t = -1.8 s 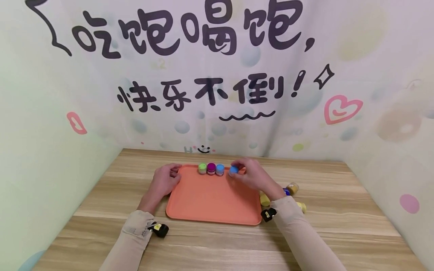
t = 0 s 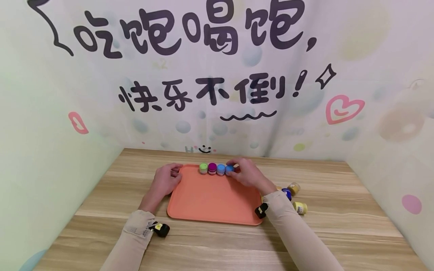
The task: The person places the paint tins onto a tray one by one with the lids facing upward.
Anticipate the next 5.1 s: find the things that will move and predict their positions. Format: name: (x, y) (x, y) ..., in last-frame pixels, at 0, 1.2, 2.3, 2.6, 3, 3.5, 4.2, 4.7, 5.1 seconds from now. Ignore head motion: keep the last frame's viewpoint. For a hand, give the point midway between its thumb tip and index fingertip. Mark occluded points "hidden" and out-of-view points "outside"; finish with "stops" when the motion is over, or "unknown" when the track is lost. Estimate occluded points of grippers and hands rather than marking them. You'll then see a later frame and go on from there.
right hand: (225, 169) (230, 167) (247, 169) (253, 171) (260, 174) (267, 180) (269, 184) stops

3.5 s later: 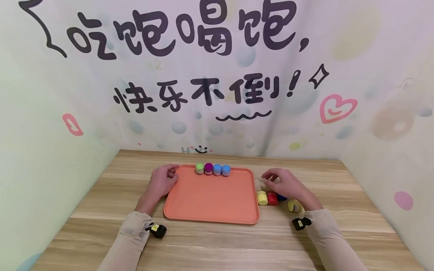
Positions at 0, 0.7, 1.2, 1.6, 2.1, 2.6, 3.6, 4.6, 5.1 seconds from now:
ochre paint tin: hidden hidden (271, 186) (271, 186) (272, 185) (270, 182) (260, 181) (243, 180) (237, 177)
right hand: (262, 180) (265, 183) (267, 179) (267, 182) (267, 182) (266, 178) (257, 179) (241, 177) (236, 174)

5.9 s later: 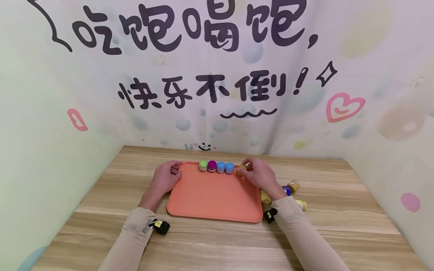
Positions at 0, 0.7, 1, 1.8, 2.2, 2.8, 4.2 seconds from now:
right hand: (239, 168) (237, 167) (239, 169) (238, 170) (238, 170) (247, 166) (266, 177)

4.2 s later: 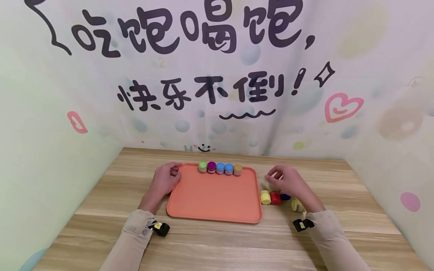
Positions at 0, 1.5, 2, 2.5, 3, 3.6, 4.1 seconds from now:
yellow paint tin: (265, 197) (266, 197) (265, 192) (262, 190) (258, 188) (247, 185) (236, 181)
right hand: (266, 178) (261, 191) (261, 187) (261, 185) (256, 184) (245, 183) (233, 178)

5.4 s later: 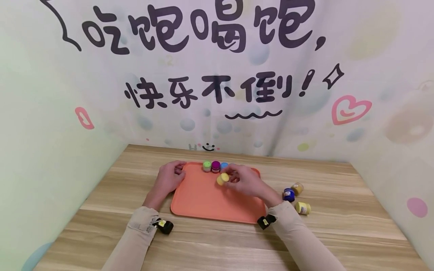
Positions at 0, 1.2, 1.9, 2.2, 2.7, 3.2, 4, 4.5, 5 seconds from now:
yellow paint tin: (223, 178) (209, 176) (206, 176) stops
right hand: (222, 180) (207, 177) (204, 176) (205, 174) (205, 173) (209, 172) (239, 172) (252, 178) (263, 186)

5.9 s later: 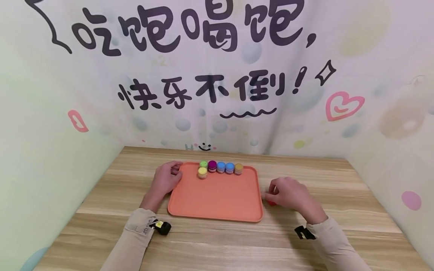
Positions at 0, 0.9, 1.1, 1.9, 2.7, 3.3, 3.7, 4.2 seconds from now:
red paint tin: (271, 199) (268, 188) (266, 185) (256, 183) (240, 178) (227, 176) (220, 174) (216, 174)
right hand: (266, 197) (262, 186) (261, 182) (253, 182) (235, 177) (220, 177) (214, 176) (210, 176)

